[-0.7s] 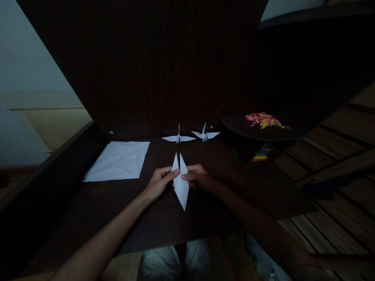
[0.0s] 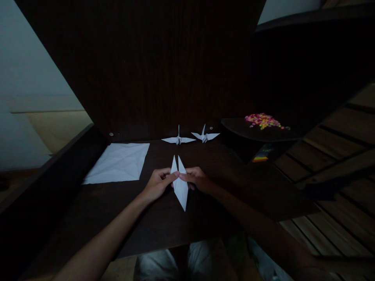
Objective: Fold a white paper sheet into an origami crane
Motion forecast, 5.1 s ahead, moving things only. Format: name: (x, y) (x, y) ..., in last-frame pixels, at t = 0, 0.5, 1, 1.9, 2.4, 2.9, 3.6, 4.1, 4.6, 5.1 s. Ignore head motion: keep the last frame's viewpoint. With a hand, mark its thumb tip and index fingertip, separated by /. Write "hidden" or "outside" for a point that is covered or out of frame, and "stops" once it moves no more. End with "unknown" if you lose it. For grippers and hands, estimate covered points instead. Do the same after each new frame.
partly folded white paper crane: (180, 183) (177, 188) (180, 193) (173, 191) (174, 192) (174, 191) (174, 188) (174, 189) (176, 191) (176, 191)
left hand: (179, 174)/(179, 181) (182, 176)/(185, 178) (183, 180)/(185, 182) stops
right hand: (179, 175)/(181, 184) (184, 170)/(185, 177) (182, 174)/(179, 172) (182, 176)/(183, 171) (183, 178)/(186, 174) (183, 177)/(184, 171) (183, 175)/(184, 173) stops

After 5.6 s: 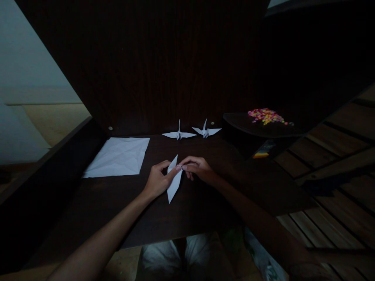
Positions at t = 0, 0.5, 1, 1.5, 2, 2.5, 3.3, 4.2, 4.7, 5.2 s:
partly folded white paper crane: (174, 180) (174, 179) (174, 181) (173, 184) (171, 184) (171, 185) (173, 178) (181, 182) stops
left hand: (182, 168)/(179, 172) (181, 167)/(180, 168) (183, 168)/(181, 170) (183, 171)/(180, 174) (182, 170)/(179, 173) (182, 169)/(181, 174) (177, 163)/(175, 165) (178, 164)/(176, 169) (181, 167)/(178, 172) (181, 168)/(175, 174)
right hand: (182, 168)/(179, 166) (183, 167)/(179, 166) (183, 167)/(182, 161) (184, 165)/(185, 162) (185, 165)/(186, 167) (183, 166)/(185, 169) (176, 173)/(179, 174) (181, 175)/(185, 176) stops

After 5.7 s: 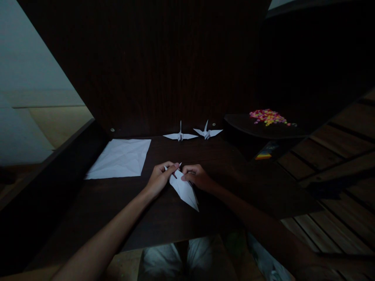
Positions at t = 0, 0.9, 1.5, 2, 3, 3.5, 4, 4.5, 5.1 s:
partly folded white paper crane: (182, 186) (185, 189) (185, 190) (185, 189) (182, 171) (183, 170) (182, 167) (178, 163) (181, 157)
left hand: (180, 164)/(177, 173) (183, 169)/(180, 173) (182, 168)/(181, 171) (178, 165)/(179, 168) (173, 172)/(179, 165) (175, 169)/(178, 164) (178, 166)/(176, 165) (175, 163)/(173, 163) (172, 160)/(169, 159)
right hand: (182, 178)/(187, 179) (182, 181)/(188, 182) (182, 182)/(187, 183) (182, 182)/(188, 183) (184, 163)/(184, 165) (185, 163)/(190, 155) (187, 163)/(188, 159) (183, 170)/(186, 161) (187, 162)/(189, 162)

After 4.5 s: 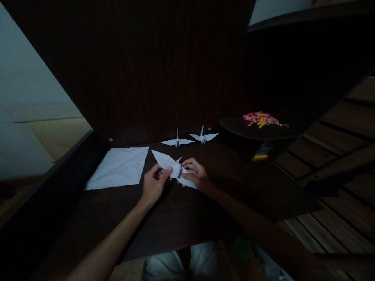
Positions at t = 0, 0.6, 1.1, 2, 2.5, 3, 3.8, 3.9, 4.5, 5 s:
partly folded white paper crane: (175, 169) (178, 163) (175, 164) (179, 173) (177, 178) (178, 183) stops
left hand: (172, 169)/(171, 169) (169, 167)/(167, 166) (172, 171)/(168, 164) (174, 173)/(178, 167) (174, 175)/(177, 172) (178, 179)/(180, 177) (176, 178)/(179, 175) (176, 176)/(177, 177) (176, 176)/(177, 178) (174, 176)/(181, 177)
right hand: (181, 176)/(183, 167) (184, 168)/(186, 168) (181, 171)/(184, 170) (182, 168)/(180, 167) stops

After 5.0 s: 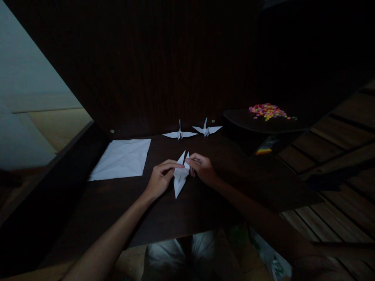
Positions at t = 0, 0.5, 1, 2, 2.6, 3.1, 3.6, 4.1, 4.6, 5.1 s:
partly folded white paper crane: (181, 174) (181, 175) (178, 167) (181, 163) (182, 165) (182, 166) (179, 170) (181, 165) (182, 170) (182, 167)
left hand: (178, 168)/(185, 169) (180, 171)/(183, 166) (172, 167)/(176, 157) (180, 169)/(177, 155) (180, 167)/(173, 155) (180, 167)/(176, 157) (173, 161)/(173, 156) (178, 164)/(174, 157) (181, 166)/(181, 165) (178, 163)/(178, 163)
right hand: (186, 159)/(188, 164) (186, 160)/(188, 164) (184, 169)/(184, 161) (186, 161)/(187, 161) (185, 162)/(187, 163) (186, 161)/(186, 166) (188, 166)/(179, 162) (185, 166)/(182, 161) (183, 169)/(187, 169) (185, 166)/(188, 167)

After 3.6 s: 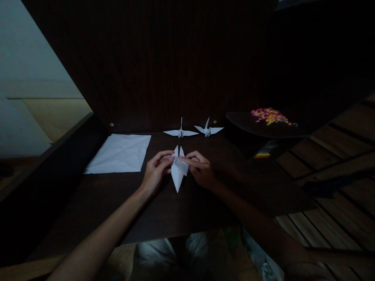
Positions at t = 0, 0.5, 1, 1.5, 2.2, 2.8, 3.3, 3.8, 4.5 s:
partly folded white paper crane: (179, 168) (181, 163) (182, 168) (182, 165) (183, 159) (182, 160) (183, 161) (181, 168) (180, 165)
left hand: (173, 158)/(173, 154) (178, 162)/(174, 154) (182, 164)/(181, 163) (178, 161)/(178, 161) (182, 167)/(182, 165) (182, 168)/(183, 167) (178, 165)/(175, 153) (178, 166)/(176, 157) (182, 166)/(179, 165)
right hand: (188, 165)/(178, 160) (185, 165)/(182, 159) (183, 168)/(187, 168) (185, 165)/(188, 166) (185, 165)/(190, 153) (185, 165)/(190, 154) (184, 165)/(186, 155) (181, 167)/(183, 162) (180, 167)/(186, 167)

